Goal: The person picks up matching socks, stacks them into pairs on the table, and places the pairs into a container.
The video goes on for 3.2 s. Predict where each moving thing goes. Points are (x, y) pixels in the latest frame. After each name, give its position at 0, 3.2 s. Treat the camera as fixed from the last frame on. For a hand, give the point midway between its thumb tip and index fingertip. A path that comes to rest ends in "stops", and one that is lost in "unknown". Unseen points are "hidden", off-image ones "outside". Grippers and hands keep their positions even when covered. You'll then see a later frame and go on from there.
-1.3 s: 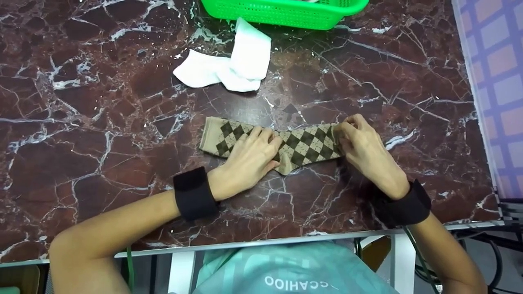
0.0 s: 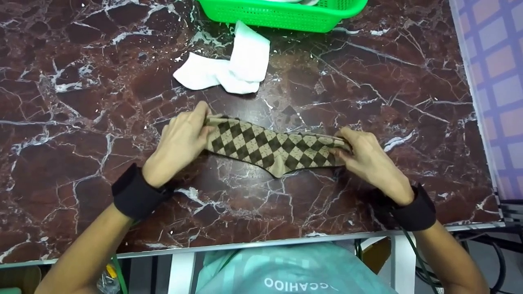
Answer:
brown argyle sock pair: (279, 152) outside
right hand: (331, 144) outside

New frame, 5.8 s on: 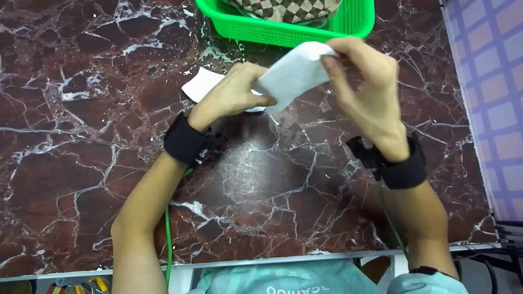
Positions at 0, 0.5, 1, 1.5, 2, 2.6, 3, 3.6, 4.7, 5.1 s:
white ankle sock: (293, 75) (312, 81) (293, 127) (285, 149) (282, 150) stops
white ankle sock: (214, 85) (214, 85) (214, 85) (214, 85) (214, 85) (214, 85) (214, 85) (214, 85) (239, 87) (261, 90)
left hand: (274, 90) (267, 92) (253, 128) (249, 148) (246, 145) (241, 132) (239, 131) (219, 85) (212, 67) (236, 69)
right hand: (323, 54) (366, 67) (337, 125) (314, 146) (308, 149) (309, 149) (309, 149) (309, 142) (312, 136) (303, 121)

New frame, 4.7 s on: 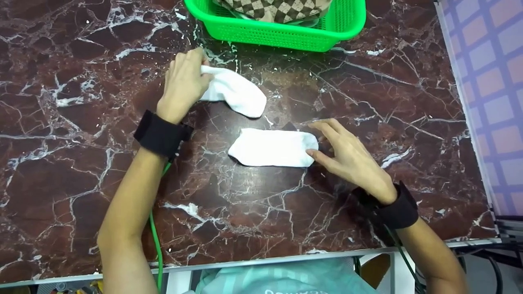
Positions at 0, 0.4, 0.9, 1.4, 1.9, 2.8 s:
white ankle sock: (226, 87) (244, 88) (272, 106) (283, 107) (274, 146) (274, 150)
left hand: (204, 69) (226, 70) (251, 85) (254, 89) (248, 131) (242, 141)
right hand: (305, 135) (294, 120) (293, 115) (324, 109) (310, 132) (299, 141)

